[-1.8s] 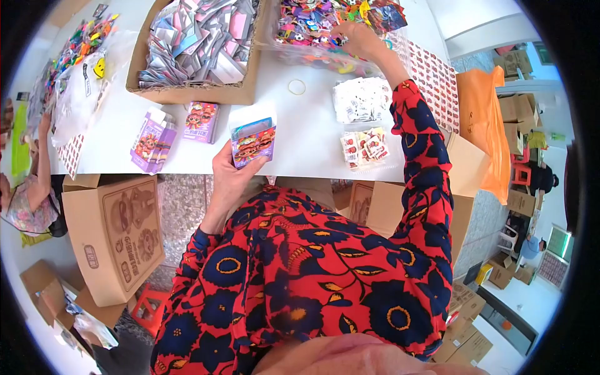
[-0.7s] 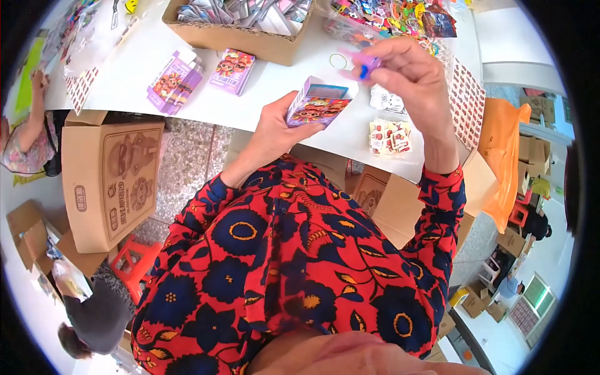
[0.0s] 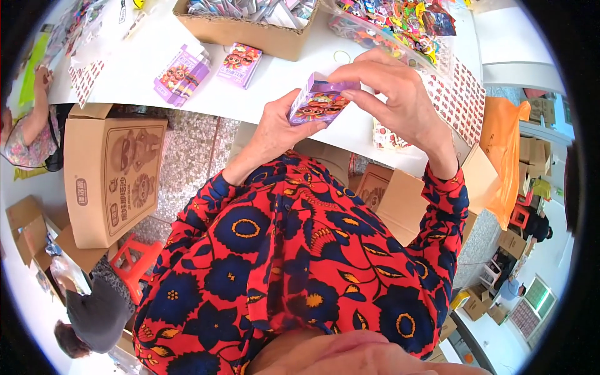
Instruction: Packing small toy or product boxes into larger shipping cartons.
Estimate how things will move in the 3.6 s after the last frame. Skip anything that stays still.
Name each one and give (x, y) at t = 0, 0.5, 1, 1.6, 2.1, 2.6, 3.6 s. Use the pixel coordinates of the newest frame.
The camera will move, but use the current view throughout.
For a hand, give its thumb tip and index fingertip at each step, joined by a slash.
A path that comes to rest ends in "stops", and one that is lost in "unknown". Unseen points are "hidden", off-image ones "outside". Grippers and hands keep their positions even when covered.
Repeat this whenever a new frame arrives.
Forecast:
purple cartoon toy box: (320, 102) (328, 104) (308, 90) (317, 91) (307, 99) (310, 102) (299, 165)
left hand: (322, 124)/(321, 100) (327, 126)/(325, 102) (316, 110)/(311, 83) (300, 113)/(289, 52) (292, 102)/(297, 70) (297, 102)/(287, 63) (293, 166)/(292, 136)
right hand: (350, 93)/(336, 79) (367, 85)/(362, 71) (321, 98)/(337, 56) (335, 96)/(338, 65) (321, 109)/(321, 86) (322, 101)/(326, 65) (313, 152)/(304, 144)

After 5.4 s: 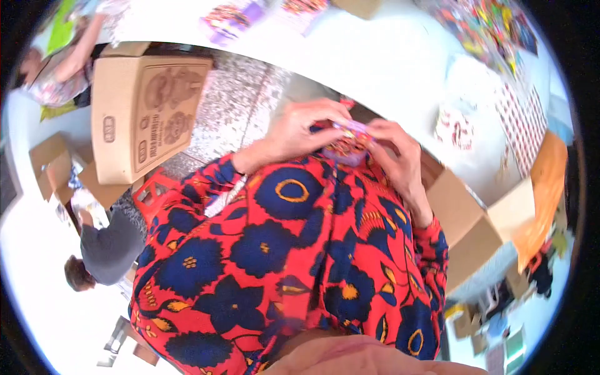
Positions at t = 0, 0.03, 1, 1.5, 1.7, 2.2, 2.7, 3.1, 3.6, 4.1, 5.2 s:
purple cartoon toy box: (349, 142) (350, 140) outside (298, 5) stops
purple cartoon toy box: (230, 19) (230, 19) (230, 19) (235, 13) (235, 13) (247, 4) (344, 34) (362, 51) (374, 50) (370, 52) (367, 55)
left hand: (337, 134)/(343, 120) (340, 134)/(348, 118) (308, 18)/outside (248, 22)/outside (245, 22)/outside (265, 23)/outside (361, 52)/outside (379, 58)/(346, 1) (376, 66)/(361, 15) (369, 70)/(350, 0) (370, 69)/(349, 3)
right hand: (369, 143)/(366, 129) (372, 142)/(369, 129) (356, 84)/(352, 71) (355, 84)/(349, 76) (356, 85)/(349, 78) (354, 77)/(350, 66) (354, 57)/(373, 23) (371, 53)/(381, 31) (377, 57)/(398, 23) (389, 62)/(379, 31) (382, 66)/(380, 27)

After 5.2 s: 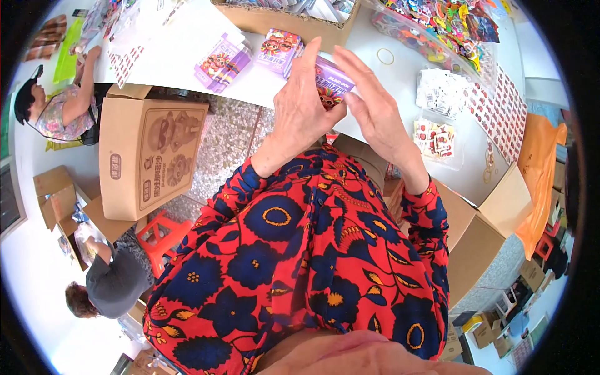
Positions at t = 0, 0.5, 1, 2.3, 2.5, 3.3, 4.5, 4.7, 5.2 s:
purple cartoon toy box: (331, 84) (335, 88) (341, 96) (354, 97) (356, 98) (315, 73) (304, 71) (301, 72) (311, 66)
left hand: (340, 97)/(313, 43) (343, 101)/(326, 56) (350, 109)/(339, 73) (361, 112)/(365, 91) (358, 115)/(362, 100) (321, 90)/(316, 70) (313, 91)/(307, 69) (309, 90)/(303, 70) (320, 87)/(314, 63)
right hand: (346, 92)/(340, 59) (350, 98)/(348, 74) (357, 99)/(350, 82) (383, 110)/(390, 96) (369, 106)/(371, 95) outside outside outside outside

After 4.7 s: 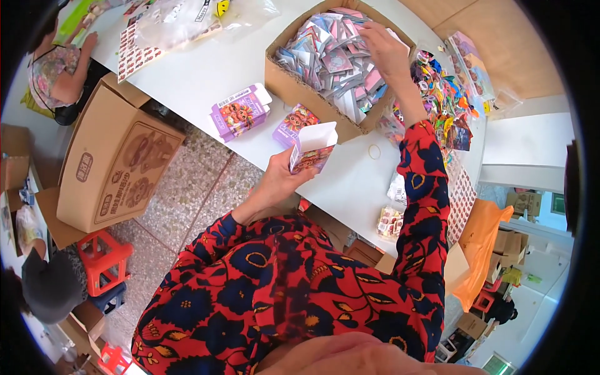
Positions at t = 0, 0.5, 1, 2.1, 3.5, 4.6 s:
purple cartoon toy box: (312, 153) (327, 154) (328, 152) (336, 163) (340, 172) (350, 174)
blue-purple card packet: hidden (380, 65) (386, 122) (342, 148) (346, 161) (355, 162)
teal and pale blue hair ties: hidden hidden hidden hidden (410, 134) (432, 114)
left hand: (315, 172)/(314, 151) (330, 175)/(329, 152) (328, 174)/(327, 151) (340, 186)/(344, 167) (340, 190)/(345, 173) (350, 192)/(353, 175)
right hand: (363, 41)/(360, 34) (402, 68)/(401, 62) (426, 113)/(423, 102) (405, 165)/(404, 153) (414, 133)/(414, 128) (434, 114)/(431, 112)

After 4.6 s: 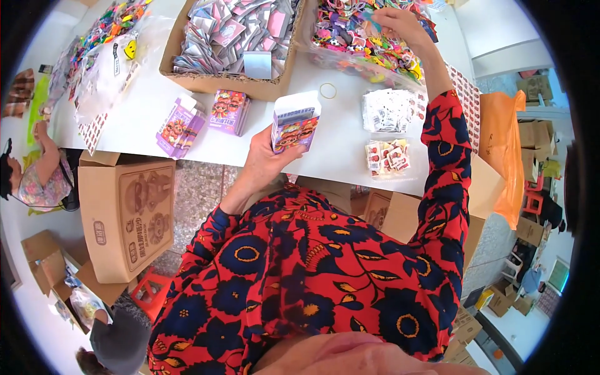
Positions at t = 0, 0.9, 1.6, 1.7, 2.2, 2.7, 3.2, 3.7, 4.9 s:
purple cartoon toy box: (295, 128) (306, 121) (307, 135) (307, 136) (305, 135) (302, 136) (303, 141) (300, 137) (297, 137)
blue-purple card packet: (295, 114) (309, 109) hidden hidden hidden (305, 119) (304, 119) (303, 119) (297, 120)
teal and pale blue hair ties: (372, 21) (367, 73) (315, 119) (312, 116) (310, 122) (317, 106) (285, 120) hidden hidden
left hand: (303, 147)/(301, 128) (307, 145)/(308, 123) (312, 159)/(313, 137) (312, 159)/(313, 138) (309, 156)/(311, 135) (308, 155)/(309, 134) (312, 161)/(314, 141) (308, 157)/(309, 135) (306, 154)/(306, 133)
right hand: (374, 20)/(372, 19) (375, 66)/(367, 58) (329, 115)/(313, 103) (326, 111)/(307, 97) (325, 112)/(305, 102) (336, 107)/(312, 91) (314, 133)/(294, 122) (324, 120)/(314, 108) (393, 126)/(391, 120)

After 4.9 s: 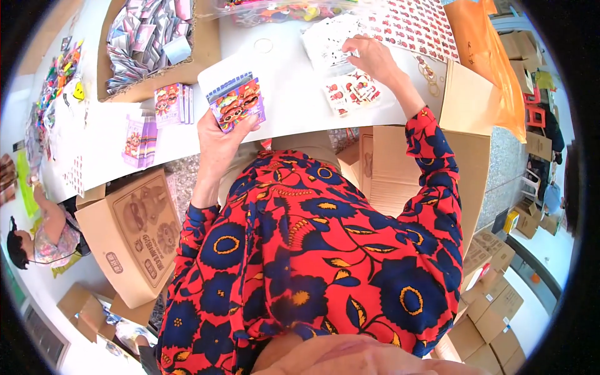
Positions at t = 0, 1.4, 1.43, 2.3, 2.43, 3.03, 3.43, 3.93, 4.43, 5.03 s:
purple cartoon toy box: (236, 102) (275, 107) (274, 105) (278, 108) (279, 108) (282, 109) (292, 113) (284, 113) (268, 103) (260, 104)
blue-purple card packet: (230, 86) (277, 89) (276, 88) (280, 89) (281, 89) (284, 91) (298, 96) (282, 90) (263, 83) (255, 80)
small red and white sticker: hidden hidden hidden (365, 80) (368, 81) (381, 73) (338, 76) hidden hidden hidden
left hand: (251, 116)/(246, 95) (285, 124)/(281, 102) (283, 124)/(279, 102) (286, 124)/(280, 104) (287, 124)/(281, 105) (289, 126)/(284, 105) (298, 130)/(293, 107) (289, 127)/(286, 105) (283, 121)/(278, 99) (261, 123)/(226, 79)
right hand: (351, 57)/(346, 52) (325, 69)/(318, 62) (335, 60)/(327, 52) (370, 82)/(365, 79) (371, 83)/(368, 80) (373, 72)/(374, 69) (355, 74)/(355, 72) (299, 104)/(292, 99) (290, 109)/(286, 68) (274, 103)/(270, 71)

